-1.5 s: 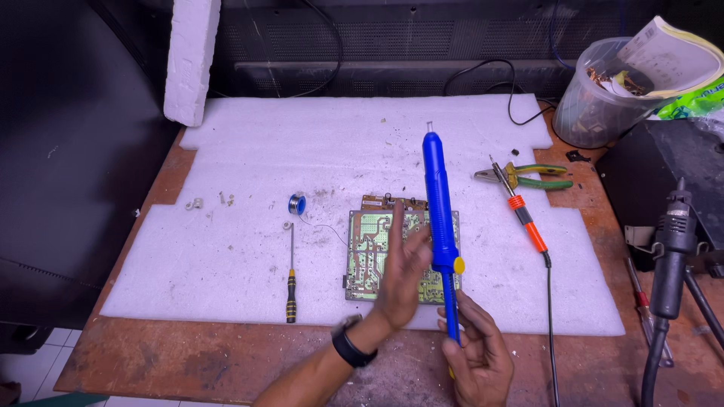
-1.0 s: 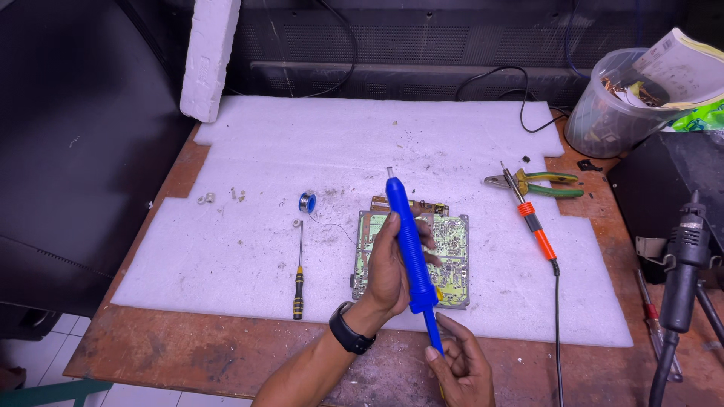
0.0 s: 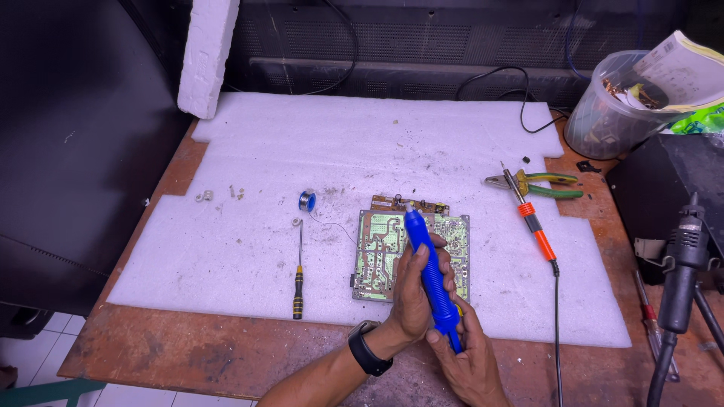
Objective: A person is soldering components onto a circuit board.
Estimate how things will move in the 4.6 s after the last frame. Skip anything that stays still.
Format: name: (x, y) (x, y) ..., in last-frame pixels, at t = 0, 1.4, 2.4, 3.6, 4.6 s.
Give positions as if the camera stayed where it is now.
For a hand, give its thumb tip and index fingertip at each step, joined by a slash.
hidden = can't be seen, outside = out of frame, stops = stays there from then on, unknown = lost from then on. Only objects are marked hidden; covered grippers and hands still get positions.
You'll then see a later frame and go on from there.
blue desoldering pump barrel: (429, 267) (408, 265) (406, 241) (420, 276) (486, 318)
blue pump plunger with yellow cap: (455, 341) (448, 340) (442, 321) (435, 335) (461, 247)
left hand: (424, 247)/(443, 243) (399, 231)/(418, 257) (401, 209)/(419, 236) (392, 266)/(442, 301) (489, 380)/(506, 341)
right hand: (431, 334)/(449, 293) (419, 332)/(433, 312) (422, 303)/(417, 296) (437, 321)/(423, 301) (469, 276)/(475, 232)

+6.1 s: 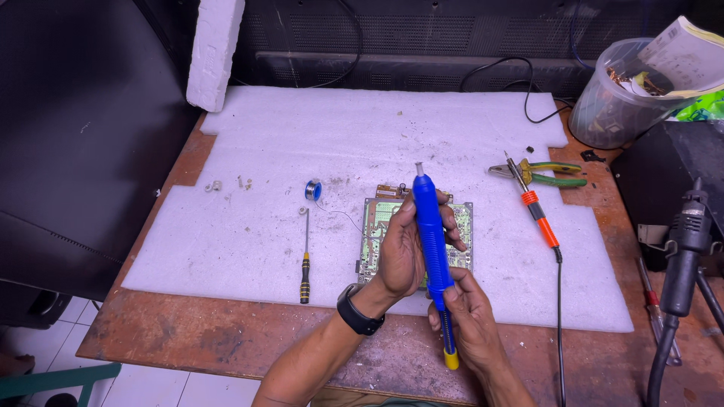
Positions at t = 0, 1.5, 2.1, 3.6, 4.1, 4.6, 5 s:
blue desoldering pump barrel: (431, 232) (396, 212) (401, 217) (419, 227) (403, 201) (440, 219) (440, 235)
blue pump plunger with yellow cap: (445, 319) (431, 306) (439, 308) (464, 319) (442, 299) (451, 317) (450, 331)
left hand: (411, 202)/(445, 201) (374, 170)/(402, 176) (380, 178)/(406, 181) (412, 203)/(427, 201) (400, 174)/(414, 172) (446, 194)/(458, 198) (449, 205)/(458, 231)
right hand: (447, 289)/(438, 278) (433, 313)/(414, 280) (449, 320)/(456, 279) (477, 333)/(465, 286) (439, 336)/(433, 292) (456, 295)/(439, 277) (456, 291)/(424, 297)

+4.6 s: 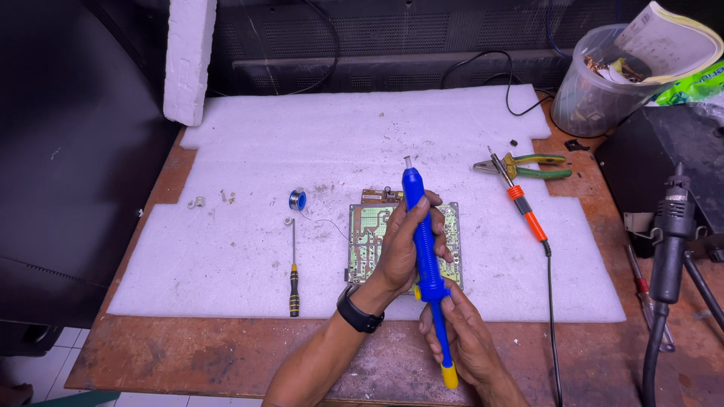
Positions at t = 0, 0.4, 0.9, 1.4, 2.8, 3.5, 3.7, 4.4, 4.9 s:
blue desoldering pump barrel: (421, 226) (423, 242) (414, 235) (411, 228) (409, 200) (349, 177) (356, 185) (369, 198) (352, 190)
blue pump plunger with yellow cap: (439, 324) (439, 338) (437, 331) (433, 328) (440, 316) (443, 310) (437, 307) (439, 315) (439, 320)
left hand: (426, 201)/(438, 204) (430, 211)/(441, 237) (419, 190)/(423, 219) (415, 175)/(418, 207) (411, 145)/(414, 170) (331, 131)/(343, 150) (338, 140)/(351, 157) (351, 164)/(368, 166) (332, 168)/(349, 169)
right hand: (444, 300)/(427, 282) (445, 296)/(414, 304) (434, 299)/(405, 298) (426, 288)/(420, 300) (429, 288)/(424, 299) (424, 289)/(430, 307) (429, 286)/(422, 289) (439, 281)/(412, 277) (437, 289)/(425, 280)

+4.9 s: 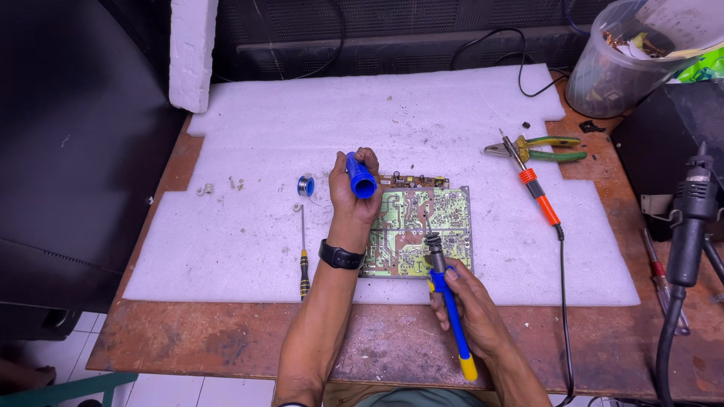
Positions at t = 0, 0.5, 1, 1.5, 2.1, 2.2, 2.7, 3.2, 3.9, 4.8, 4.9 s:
blue desoldering pump barrel: (360, 175) (383, 197) (409, 238) (415, 244) (415, 244) (416, 246) (417, 250) (414, 246) (416, 264) (404, 287) (397, 273)
blue pump plunger with yellow cap: (449, 304) (455, 299) (460, 297) (458, 297) (438, 303) (436, 309) (439, 315) (442, 305) (456, 284) stops
left hand: (339, 152)/(356, 154) (385, 151)/(396, 152) (443, 239)/(444, 206) (452, 244)/(447, 210) (447, 238)/(450, 228) (448, 240)/(451, 232) (448, 243)/(450, 235) (447, 241)/(447, 232) (459, 273)/(454, 244) (446, 289)/(441, 246) (426, 272)/(426, 230)
right hand: (447, 273)/(435, 265) (456, 269)/(436, 259) (468, 260)/(440, 255) (467, 264)/(446, 260) (458, 248)/(462, 237) (457, 247)/(462, 242) (461, 239)/(458, 240) (457, 247)/(460, 242) (466, 265)/(464, 254) (458, 291)/(465, 267) (457, 290)/(464, 261)

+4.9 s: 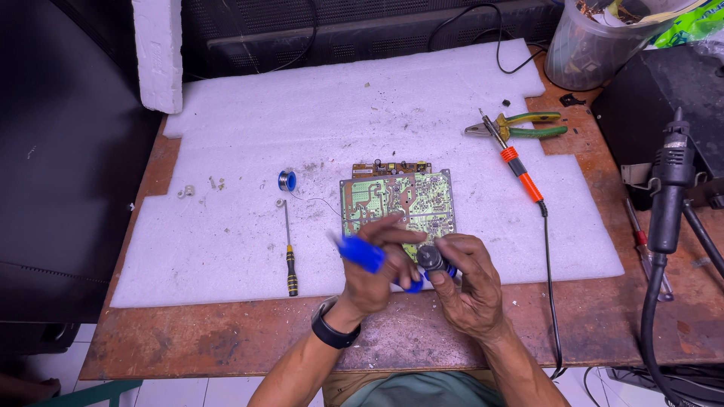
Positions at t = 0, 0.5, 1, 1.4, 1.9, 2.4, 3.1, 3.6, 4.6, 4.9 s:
blue desoldering pump barrel: (373, 260) (349, 225) (344, 217) (369, 225) (373, 247) (361, 252) (425, 273) (453, 267) (436, 276) (429, 290)
blue pump plunger with yellow cap: (437, 265) (466, 257) (476, 247) (504, 261) stops
left hand: (402, 257)/(400, 214) (318, 185)/(356, 181) (316, 184)/(354, 172) (327, 188)/(364, 182) (348, 221)/(367, 212) (332, 228)/(351, 219) (415, 265)/(428, 244) (433, 282)/(432, 267) (400, 286)/(409, 262) (404, 307)/(407, 276)
right hand: (436, 272)/(442, 243) (458, 252)/(461, 224) (460, 236)/(460, 210) (442, 255)/(460, 229) (398, 296)/(385, 248) (427, 307)/(401, 286) (460, 293)/(435, 274) (517, 278)/(488, 264) (489, 296)/(481, 289) (452, 298)/(448, 292)

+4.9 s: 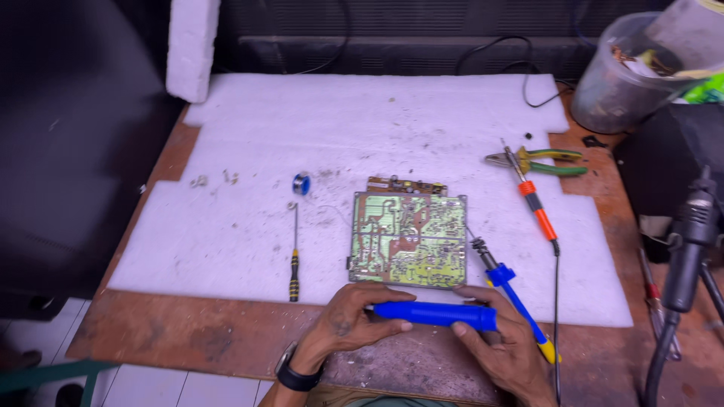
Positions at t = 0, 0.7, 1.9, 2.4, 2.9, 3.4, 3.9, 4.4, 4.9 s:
blue desoldering pump barrel: (436, 314) (388, 323) (428, 324) (430, 226) (428, 233) (385, 232) (409, 255) (405, 252) (388, 241)
left hand: (409, 329)/(415, 297) (358, 364)/(364, 330) (410, 329)/(404, 290) (372, 245)/(375, 197) (403, 250)/(390, 224) (385, 249)/(374, 220) (413, 265)/(411, 249) (410, 257)/(405, 244) (405, 251)/(410, 251)
right hand: (458, 326)/(454, 319) (397, 332)/(406, 280) (441, 346)/(452, 306) (467, 219)/(472, 193) (481, 229)/(469, 213) (402, 266)/(410, 239) (418, 281)/(443, 273) (414, 279)/(429, 267) (415, 277)/(425, 263)

